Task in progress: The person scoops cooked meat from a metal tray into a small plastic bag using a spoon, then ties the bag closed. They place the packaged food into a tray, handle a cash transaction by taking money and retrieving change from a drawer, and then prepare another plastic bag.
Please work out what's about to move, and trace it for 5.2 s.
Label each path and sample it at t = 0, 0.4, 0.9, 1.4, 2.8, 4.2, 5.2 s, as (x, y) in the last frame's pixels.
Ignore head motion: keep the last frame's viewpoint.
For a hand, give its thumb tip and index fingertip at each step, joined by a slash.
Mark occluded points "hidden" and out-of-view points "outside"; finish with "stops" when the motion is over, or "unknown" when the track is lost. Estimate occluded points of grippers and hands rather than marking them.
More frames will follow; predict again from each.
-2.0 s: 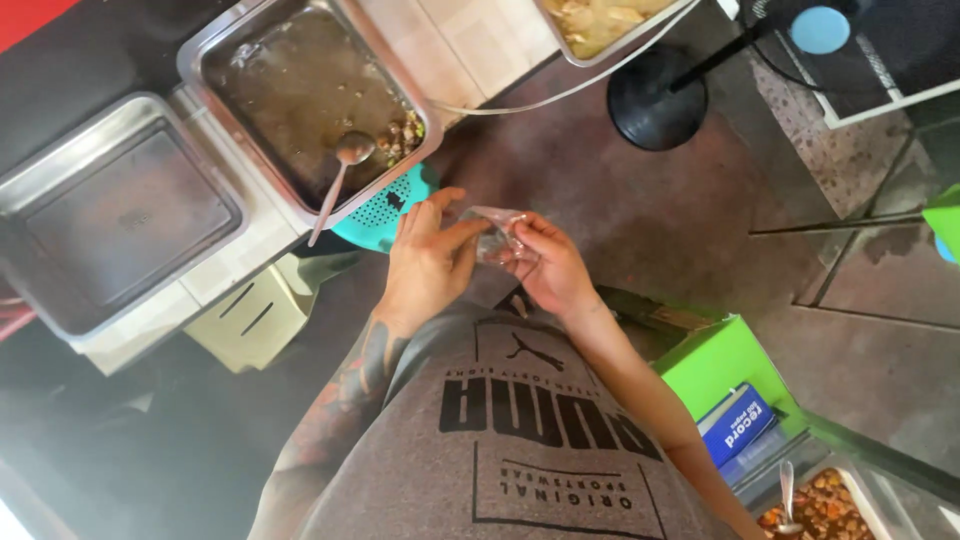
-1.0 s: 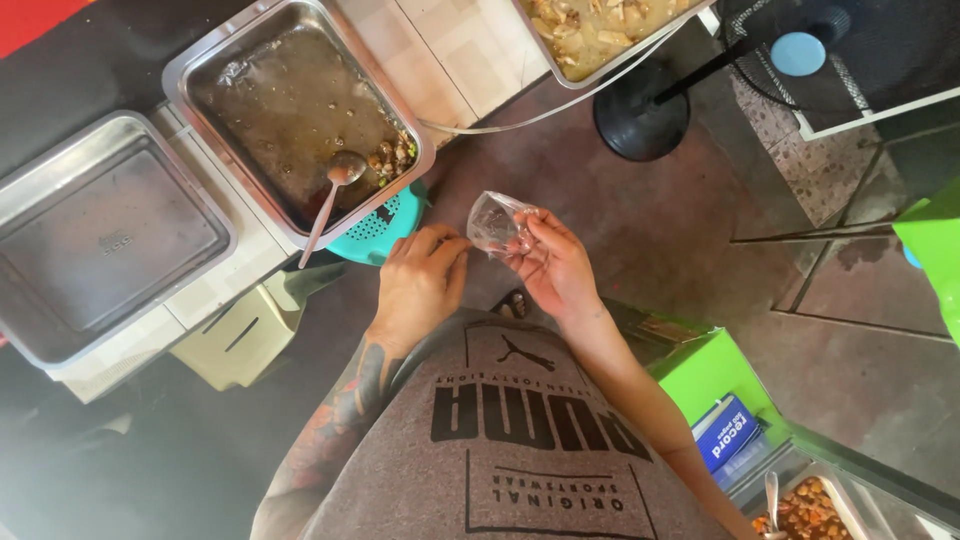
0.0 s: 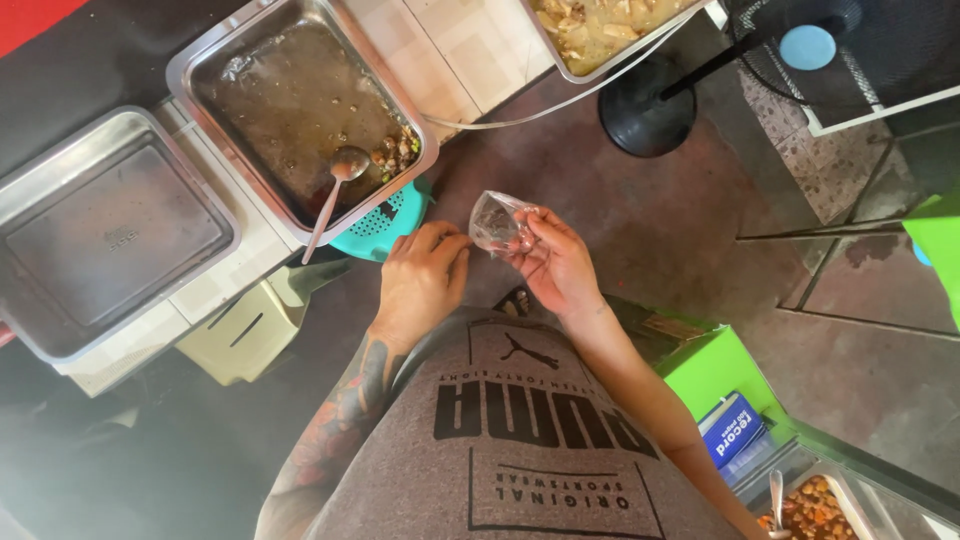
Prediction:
small clear plastic bag: (501, 222) (503, 220) (512, 221) (530, 219) (417, 184) (365, 200) (604, 207)
left hand: (462, 252)/(466, 245) (466, 248)/(470, 241) (472, 243)/(477, 238) (482, 224)/(488, 220) (397, 193)/(393, 186) (327, 214)/(322, 199) (496, 52)/(504, 39)
right hand: (530, 217)/(518, 214) (531, 213)/(520, 211) (543, 215)/(533, 213) (560, 219)/(549, 216) (438, 164)/(428, 167) (385, 175)/(383, 172) (634, 193)/(629, 197)

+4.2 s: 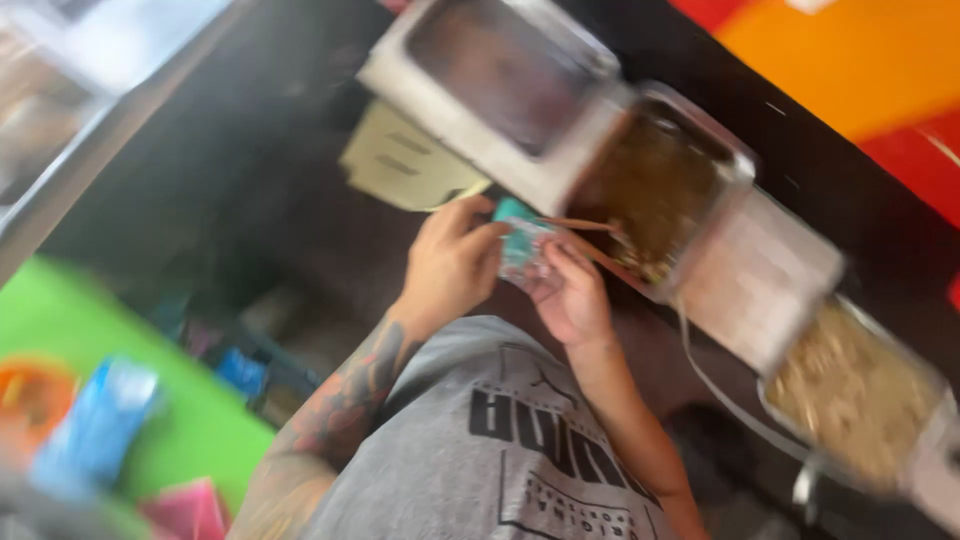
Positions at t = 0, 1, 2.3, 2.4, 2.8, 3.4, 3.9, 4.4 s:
small clear plastic bag: (523, 251) (657, 369) (689, 289) (689, 291) (678, 296) (684, 318) (682, 391) outside
metal tray of chicken in yellow broth: (852, 393) (852, 393) (855, 186) (854, 188) (847, 199) (889, 227) outside outside
left hand: (496, 242)/(504, 231) (669, 213)/(681, 209) (683, 144)/(677, 149) (684, 145)/(677, 149) (702, 153)/(692, 156) (712, 161)/(706, 168) (770, 214)/(761, 220) (815, 369)/(795, 366)
right hand: (546, 242)/(545, 239) (686, 375)/(680, 374) (720, 279)/(712, 281) (720, 282)/(712, 284) (722, 290)/(714, 286) (718, 304)/(711, 304) (728, 392)/(719, 388) outside

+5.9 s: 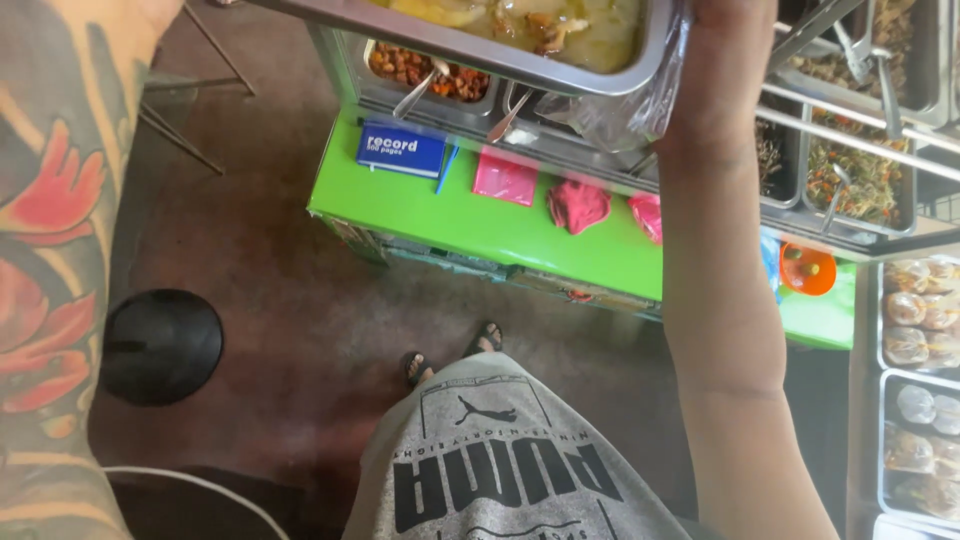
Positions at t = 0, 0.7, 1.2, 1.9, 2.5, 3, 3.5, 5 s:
small clear plastic bag: (630, 112) outside outside outside (650, 65) (682, 166) (692, 307) (647, 249)
metal tray of chicken in yellow broth: (502, 27) outside outside outside hidden hidden hidden outside
pink cloth: (579, 204) (579, 204) (579, 204) (579, 204) (579, 204) (579, 204) (579, 205) outside
right hand: (679, 7)/(717, 26) outside outside outside unknown

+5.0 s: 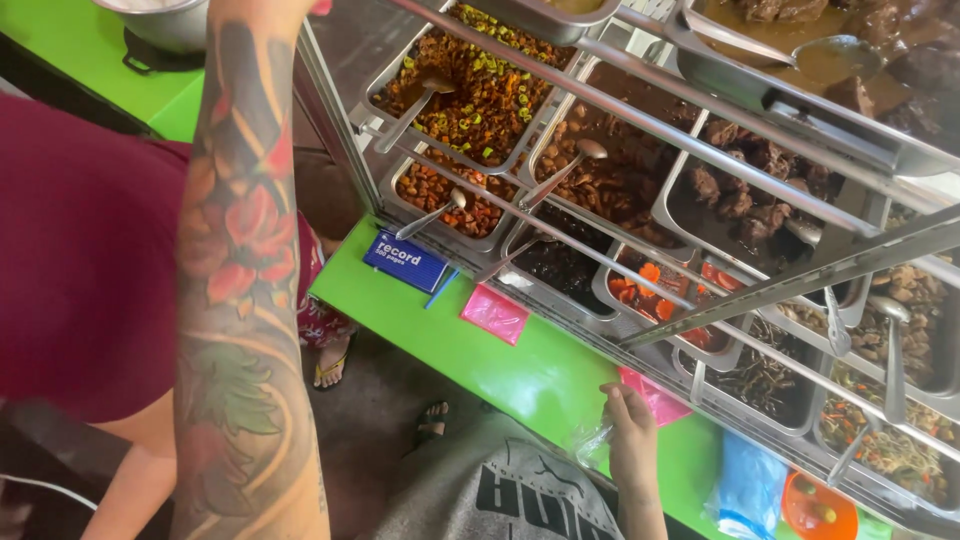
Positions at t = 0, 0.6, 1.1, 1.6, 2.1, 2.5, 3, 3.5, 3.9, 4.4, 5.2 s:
small clear plastic bag: (591, 442) (588, 436) (597, 457) (630, 480) (612, 423) (594, 411) (598, 418) (597, 414) (590, 420) (590, 403) (571, 398)
pink cloth: (319, 6) (344, 45) (446, 185) (570, 391) (560, 389) stops
left hand: (297, 11)/outside (337, 22)/outside (441, 155)/(476, 129) (563, 418)/(577, 383) (609, 403)/(610, 402) (587, 389)/(596, 380) (587, 398)/(595, 395) (570, 402)/(582, 403) (580, 404)/(575, 405) (563, 383)/(552, 387) (532, 349)/(540, 343)
right hand: (612, 392)/(601, 391) (607, 385)/(596, 386) (622, 406)/(613, 403) (679, 453)/(667, 447) (626, 430)/(634, 420) (610, 406)/(615, 396) (612, 415)/(612, 408) (610, 421)/(611, 415) (598, 425)/(596, 422) (595, 425)/(595, 424) (593, 415)/(593, 416)

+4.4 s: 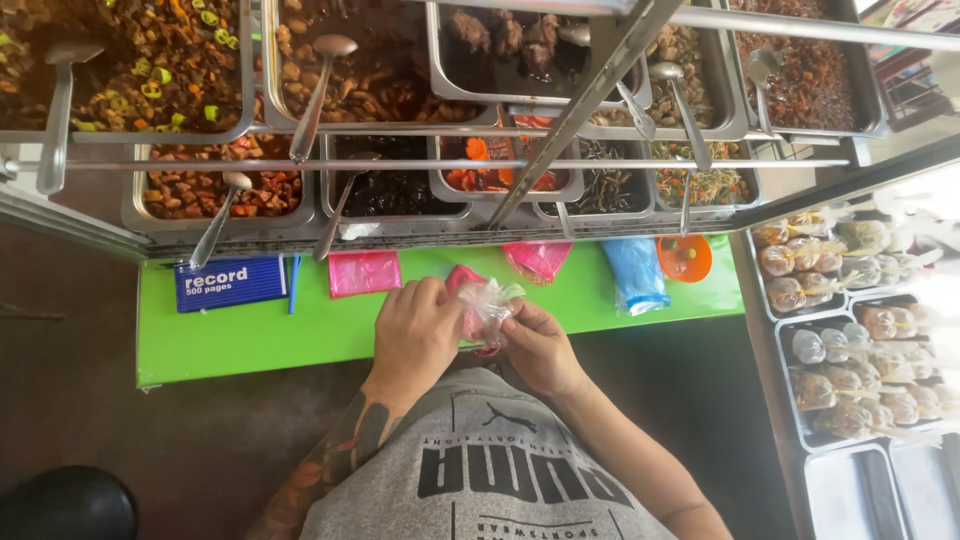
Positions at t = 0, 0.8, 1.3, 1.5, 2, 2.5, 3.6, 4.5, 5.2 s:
small clear plastic bag: (489, 306) (470, 315) (628, 306) (648, 308) (685, 295) (655, 303) (600, 316) (522, 321) (468, 339)
metal tray of brown meat chunks in sauce: (533, 48) (533, 48) (533, 48) (533, 48) (533, 48) (541, 79) (512, 81) (370, 107) (285, 467)
metal serving spoon with ornate handle: (619, 87) (619, 87) (619, 87) (619, 87) (619, 87) (619, 87) (618, 92) (467, 96) (385, 409)
left hand: (456, 305)/(449, 316) (407, 297)/(410, 286) (574, 244)/(573, 220) (614, 175)/(646, 124) (556, 162)/(537, 151) (556, 100)/(558, 115) (522, 81)/(531, 86) (348, 109)/(361, 118) (366, 482)/(366, 469)
right hand: (505, 320)/(504, 319) (497, 317)/(498, 317) (661, 308)/(646, 305) (677, 309)/(675, 311) (715, 294)/(714, 300) (686, 296)/(687, 307) (635, 316)/(635, 325) (556, 314)/(560, 326) (479, 308)/(471, 318)

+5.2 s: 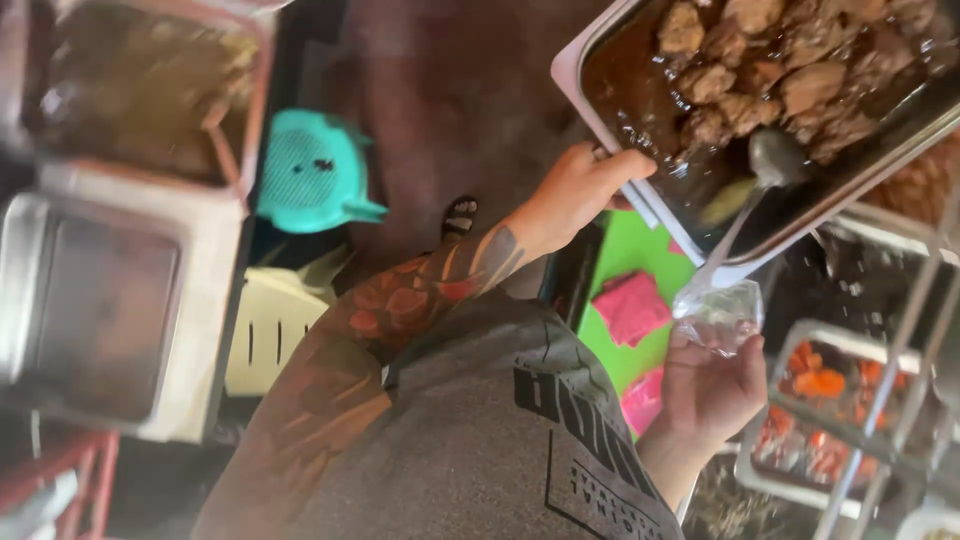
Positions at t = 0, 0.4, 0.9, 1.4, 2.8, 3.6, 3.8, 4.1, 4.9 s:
small clear plastic bag: (717, 314) (585, 207) (399, 150) (308, 173) (131, 216) (70, 221) (83, 237) (84, 254) (92, 265)
metal tray of brown meat chunks in sauce: (780, 98) (427, 74) (202, 184) (146, 295) (65, 327) stops
metal serving spoon with ornate handle: (746, 210) (478, 189) (316, 227) (249, 264) (179, 268) (120, 306) (72, 380) (79, 374) (107, 372)
left hand: (653, 165)/(642, 169) (394, 196)/(395, 195) (263, 271)/(274, 270) (236, 329)/(244, 331) (180, 342)/(237, 320) (125, 306)/(111, 306) (59, 404)/(45, 401) (61, 402)/(49, 400) (96, 412)/(93, 405)
right hand: (760, 337)/(749, 325) (626, 204)/(610, 201) (421, 122)/(410, 132) (323, 141)/(315, 146) (129, 183)/(120, 187) (64, 190)/(58, 190) (71, 204)/(70, 211) (67, 222)/(67, 233) (70, 235)/(78, 249)

